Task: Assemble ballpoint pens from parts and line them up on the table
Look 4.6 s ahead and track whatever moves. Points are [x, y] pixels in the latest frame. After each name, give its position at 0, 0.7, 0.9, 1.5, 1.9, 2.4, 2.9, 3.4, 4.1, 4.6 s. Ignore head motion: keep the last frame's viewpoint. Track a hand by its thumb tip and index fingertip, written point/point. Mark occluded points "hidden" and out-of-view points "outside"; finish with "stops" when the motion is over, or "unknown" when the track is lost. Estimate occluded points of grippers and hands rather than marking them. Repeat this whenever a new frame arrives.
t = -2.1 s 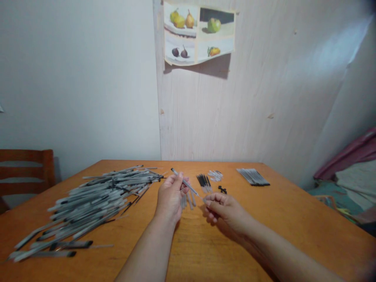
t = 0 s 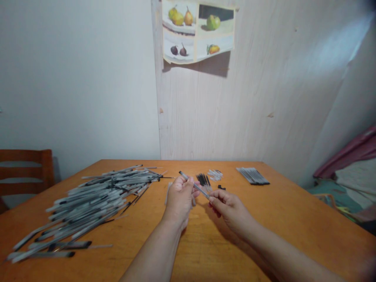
translucent pen with black end: [194, 185] [194, 185] [194, 182] [197, 183] [208, 189] [207, 192] [211, 181] [254, 161] [260, 174] [260, 175]
left hand: [194, 178]/[194, 180] [195, 179]/[194, 179] [200, 181]/[199, 181] [203, 185]/[203, 182] [203, 193]/[208, 190] [200, 193]/[206, 189] [197, 189]/[198, 175] [200, 191]/[200, 179] [200, 192]/[199, 182] [201, 193]/[199, 184]
right hand: [209, 198]/[210, 205] [208, 196]/[209, 204] [208, 196]/[208, 202] [210, 195]/[210, 203] [228, 180]/[225, 188] [221, 195]/[223, 201] [225, 187]/[227, 192] [260, 169]/[259, 172] [264, 180]/[263, 184] [263, 181]/[262, 186]

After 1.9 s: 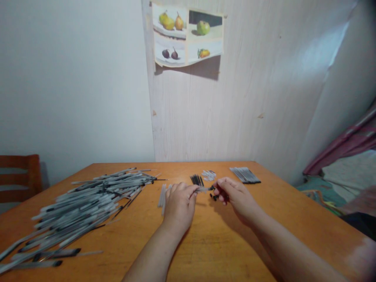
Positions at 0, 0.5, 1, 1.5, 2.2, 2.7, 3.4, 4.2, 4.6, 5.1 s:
translucent pen with black end: [200, 190] [200, 193] [206, 182] [246, 161] [253, 173] stops
left hand: [195, 194]/[200, 190] [193, 194]/[199, 190] [190, 191]/[190, 177] [192, 192]/[192, 180] [193, 194]/[192, 184] [194, 194]/[192, 185] [194, 194]/[193, 185] [193, 194]/[192, 185] [193, 193]/[192, 186] [189, 190]/[187, 183]
right hand: [219, 180]/[216, 188] [213, 196]/[215, 201] [217, 187]/[220, 192] [251, 168]/[250, 172] [255, 179]/[255, 183] [255, 180]/[254, 184] [254, 181]/[253, 185] [256, 181]/[254, 186] [255, 181]/[254, 186] [256, 179]/[254, 180]

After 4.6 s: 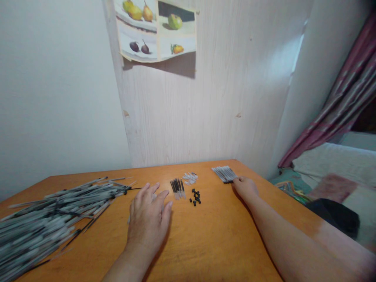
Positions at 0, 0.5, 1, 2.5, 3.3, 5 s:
translucent pen with black end: [232, 173] [232, 173] hidden [225, 178] stops
translucent pen barrel: hidden hidden [161, 206] [160, 206] [168, 200] [150, 207]
left hand: [168, 204]/[167, 194] [163, 200]/[162, 192] [150, 193]/[150, 188] [140, 188]/[141, 185] [168, 205]/[176, 195] [152, 191]/[156, 187]
right hand: [235, 180]/[235, 185] [236, 178]/[234, 179] [230, 176]/[227, 175] [167, 209]/[172, 209] [176, 199]/[181, 202] [180, 199]/[180, 198]

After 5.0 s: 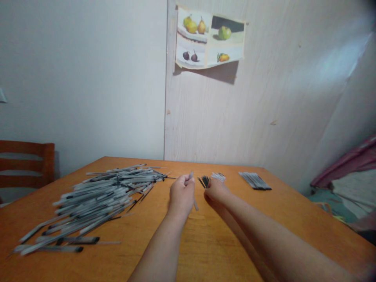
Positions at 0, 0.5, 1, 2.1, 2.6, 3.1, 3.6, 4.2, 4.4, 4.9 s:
translucent pen barrel: [194, 192] [194, 192] [194, 193] [208, 189] [210, 191] [209, 191] [209, 193] [214, 202] [214, 207] [212, 210]
thin black ink refill: hidden hidden [208, 175] [230, 178] [232, 181] [230, 181] [227, 184] [223, 193] [221, 195] [212, 207]
left hand: [193, 180]/[195, 178] [194, 180]/[195, 179] [194, 180]/[195, 178] [210, 194]/[213, 193] [209, 195]/[213, 196] [209, 196]/[212, 198] [212, 198]/[215, 200] [220, 202]/[221, 205] [223, 201]/[222, 206] [222, 198]/[223, 201]
right hand: [209, 193]/[209, 193] [208, 194]/[209, 191] [215, 184]/[215, 187] [249, 170]/[247, 175] [249, 170]/[249, 178] [247, 171]/[247, 180] [243, 172]/[244, 183] [230, 178]/[231, 186] [229, 180]/[228, 184] [224, 185]/[225, 188]

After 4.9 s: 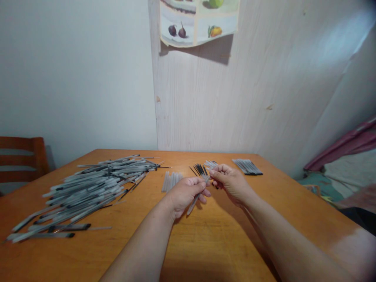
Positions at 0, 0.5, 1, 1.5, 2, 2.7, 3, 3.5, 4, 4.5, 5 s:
translucent pen barrel: [197, 196] [196, 195] [197, 194] [195, 191] [195, 189] [196, 187] [196, 187] [196, 187] [196, 187] [196, 188] [200, 188]
small black end plug: hidden hidden hidden hidden hidden hidden hidden hidden [221, 185] [219, 187] [219, 174]
left hand: [209, 184]/[211, 187] [208, 183]/[209, 186] [207, 184]/[209, 185] [202, 179]/[205, 180] [203, 180]/[205, 181] [203, 180]/[205, 182] [203, 181]/[205, 181] [204, 180]/[205, 182] [204, 181]/[205, 183] [204, 181]/[206, 182] [209, 183]/[210, 184]
right hand: [211, 172]/[213, 175] [210, 172]/[210, 179] [213, 170]/[213, 176] [223, 188]/[220, 187] [217, 184]/[220, 188] [218, 187]/[220, 189] [220, 192]/[222, 191] [222, 193]/[221, 192] [224, 188]/[222, 188] [226, 195]/[224, 195] [220, 175]/[220, 175]

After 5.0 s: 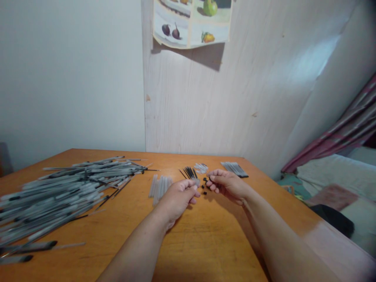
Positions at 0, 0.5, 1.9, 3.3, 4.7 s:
translucent pen barrel: [190, 193] [191, 193] [193, 193] [208, 188] [214, 189]
small black end plug: [209, 177] [207, 177] [203, 183] [218, 180] [222, 183]
left hand: [199, 187]/[201, 188] [200, 189]/[202, 190] [201, 192]/[205, 193] [218, 186]/[220, 190] [221, 189]/[223, 195]
right hand: [211, 178]/[210, 178] [209, 179]/[210, 178] [205, 185]/[205, 184] [220, 179]/[219, 178] [224, 183]/[223, 184]

